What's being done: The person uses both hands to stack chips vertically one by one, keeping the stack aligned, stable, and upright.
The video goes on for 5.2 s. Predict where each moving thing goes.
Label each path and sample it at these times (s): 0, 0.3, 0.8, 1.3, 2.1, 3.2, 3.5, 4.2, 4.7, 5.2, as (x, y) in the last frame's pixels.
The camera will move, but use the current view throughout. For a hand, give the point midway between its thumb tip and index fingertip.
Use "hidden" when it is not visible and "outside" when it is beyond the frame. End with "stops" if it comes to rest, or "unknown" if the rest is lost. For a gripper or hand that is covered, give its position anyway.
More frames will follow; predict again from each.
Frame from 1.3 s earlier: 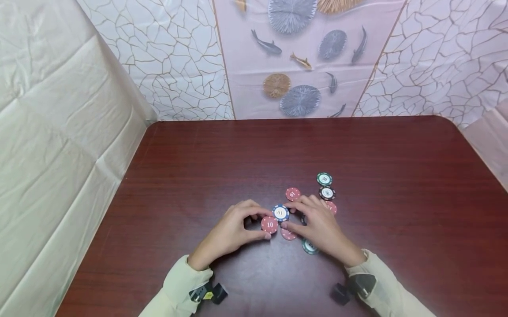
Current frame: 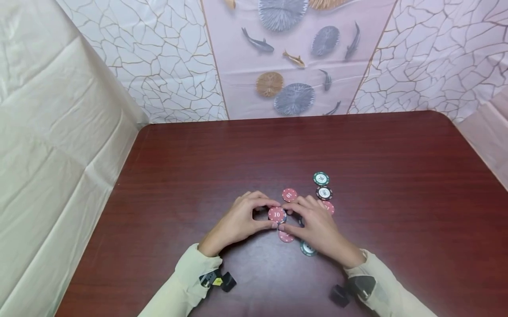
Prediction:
red poker chip: (290, 195) (290, 195) (290, 195) (290, 195) (290, 195) (290, 196) (290, 195) (293, 197) (291, 201) (281, 211)
right hand: (284, 217) (285, 217) (285, 217) (286, 217) (303, 199) (296, 196) (294, 195) (296, 197) (292, 201) (284, 210)

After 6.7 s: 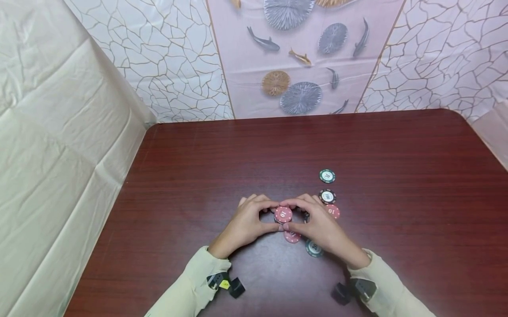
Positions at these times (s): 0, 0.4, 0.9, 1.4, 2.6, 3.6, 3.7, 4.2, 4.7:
right hand: (287, 215) (286, 215) (288, 211) (306, 190) (332, 173) stops

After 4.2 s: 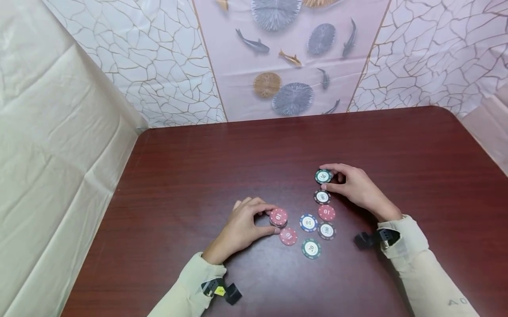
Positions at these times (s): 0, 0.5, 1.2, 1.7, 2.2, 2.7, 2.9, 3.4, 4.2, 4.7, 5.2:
green poker chip: (324, 176) (323, 176) (310, 179) (301, 184) (291, 196) (280, 210) (279, 213) stops
right hand: (326, 177) (324, 177) (311, 179) (302, 185) (293, 197) (282, 212) (280, 215) (281, 217) (279, 218) (295, 198) (326, 188)

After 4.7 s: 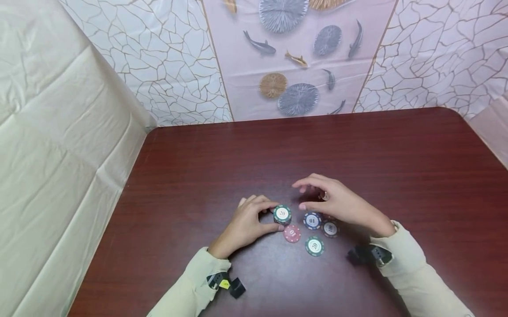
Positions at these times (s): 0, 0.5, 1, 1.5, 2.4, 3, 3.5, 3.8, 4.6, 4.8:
black poker chip: (326, 196) (326, 196) (326, 196) (327, 194) (327, 194) (327, 189) (322, 193) (310, 200) (301, 202) (299, 204)
right hand: (300, 196) (330, 187) (331, 192) (332, 194) (329, 194) (328, 190) (324, 193) (313, 201) (303, 203) (302, 205)

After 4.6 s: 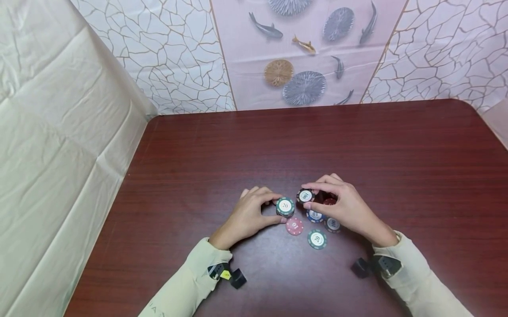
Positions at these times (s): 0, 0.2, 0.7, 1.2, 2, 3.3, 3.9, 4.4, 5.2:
black poker chip: (306, 195) (303, 198) (299, 199) (295, 201) (292, 204) (286, 204) stops
right hand: (308, 197) (307, 199) (301, 200) (298, 202) (294, 204) (288, 205) stops

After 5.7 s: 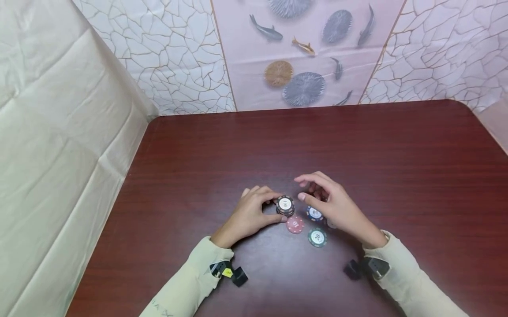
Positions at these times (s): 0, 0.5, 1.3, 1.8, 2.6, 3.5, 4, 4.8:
red poker chip: hidden (333, 206) (332, 206) (334, 207) (332, 207) (319, 201) (308, 203) (288, 203)
right hand: (301, 188) (332, 192) (336, 205) (337, 207) (335, 206) (322, 202) (311, 203) (292, 204)

